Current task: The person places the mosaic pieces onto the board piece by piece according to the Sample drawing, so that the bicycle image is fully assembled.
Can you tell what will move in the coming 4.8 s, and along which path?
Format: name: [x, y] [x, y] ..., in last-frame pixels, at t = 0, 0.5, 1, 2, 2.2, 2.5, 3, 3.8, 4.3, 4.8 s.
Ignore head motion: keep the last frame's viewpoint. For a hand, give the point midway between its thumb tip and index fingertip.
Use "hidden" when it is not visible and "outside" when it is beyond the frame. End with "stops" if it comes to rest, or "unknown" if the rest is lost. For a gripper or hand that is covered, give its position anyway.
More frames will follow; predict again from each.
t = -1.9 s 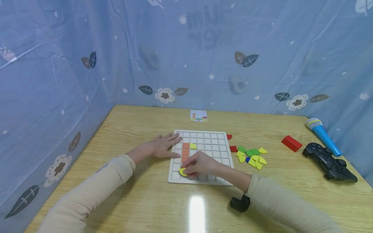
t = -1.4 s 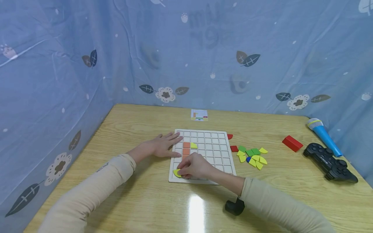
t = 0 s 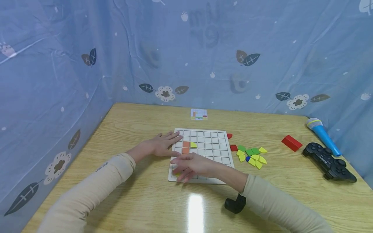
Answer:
yellow quarter-circle mosaic piece: [263, 150] [263, 150] [263, 150] [263, 150] [263, 150] [263, 150] [263, 150] [252, 141] [229, 148] [209, 153]
right hand: [173, 164] [188, 162] [217, 150] [262, 138] [264, 141] [264, 147] [263, 148] [252, 142] [231, 147] [210, 153]

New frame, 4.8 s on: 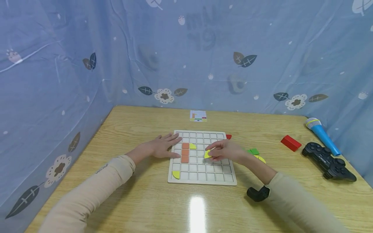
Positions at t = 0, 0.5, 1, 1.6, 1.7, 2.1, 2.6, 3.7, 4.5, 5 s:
yellow quarter-circle mosaic piece: [207, 154] [190, 160] [179, 164] [176, 167] stops
right hand: [209, 154] [191, 160] [179, 164] [178, 161] [178, 160] [176, 160] [176, 161] [193, 151] [236, 142] [257, 139]

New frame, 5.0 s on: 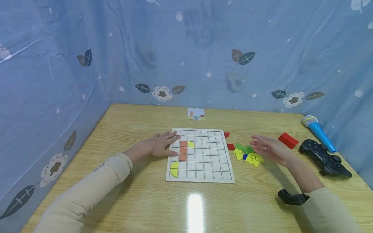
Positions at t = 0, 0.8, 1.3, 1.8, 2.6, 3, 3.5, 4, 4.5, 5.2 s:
yellow quarter-circle mosaic piece: [259, 158] [258, 157] [261, 155] [255, 149] [220, 160] [206, 165] [190, 171] [183, 173] stops
right hand: [255, 137] [259, 154] [259, 153] [258, 147] [223, 159] [208, 164] [191, 169] [185, 171] [183, 171] [182, 168]

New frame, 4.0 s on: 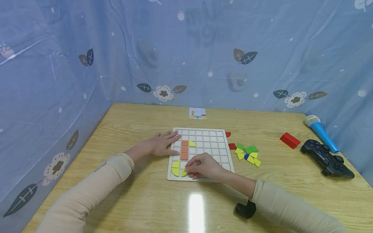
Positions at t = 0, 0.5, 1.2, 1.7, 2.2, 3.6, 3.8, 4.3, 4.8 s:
right hand: [186, 171] [185, 170] [183, 168] [198, 165] [226, 154] [258, 157] [257, 160] [256, 162] [256, 163]

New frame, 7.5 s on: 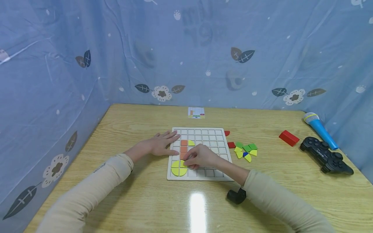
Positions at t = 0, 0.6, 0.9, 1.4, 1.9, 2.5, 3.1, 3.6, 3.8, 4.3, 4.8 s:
right hand: [185, 164] [185, 161] [185, 162] [200, 156] [226, 145] [253, 135] [254, 139] [254, 144] [254, 145] [253, 146] [255, 142]

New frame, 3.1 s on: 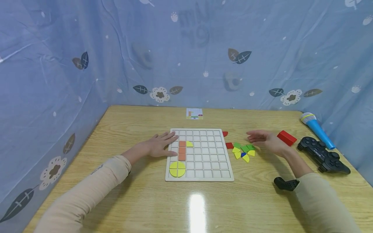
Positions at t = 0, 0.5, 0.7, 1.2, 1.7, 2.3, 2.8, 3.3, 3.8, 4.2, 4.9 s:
green square mosaic piece: [251, 148] [251, 148] [251, 148] [252, 147] [253, 141] [231, 146] [213, 155] [198, 165] [192, 164] stops
right hand: [252, 139] [252, 144] [252, 146] [251, 146] [253, 143] [234, 144] [215, 155] [200, 163] [194, 163] [193, 162] [209, 153]

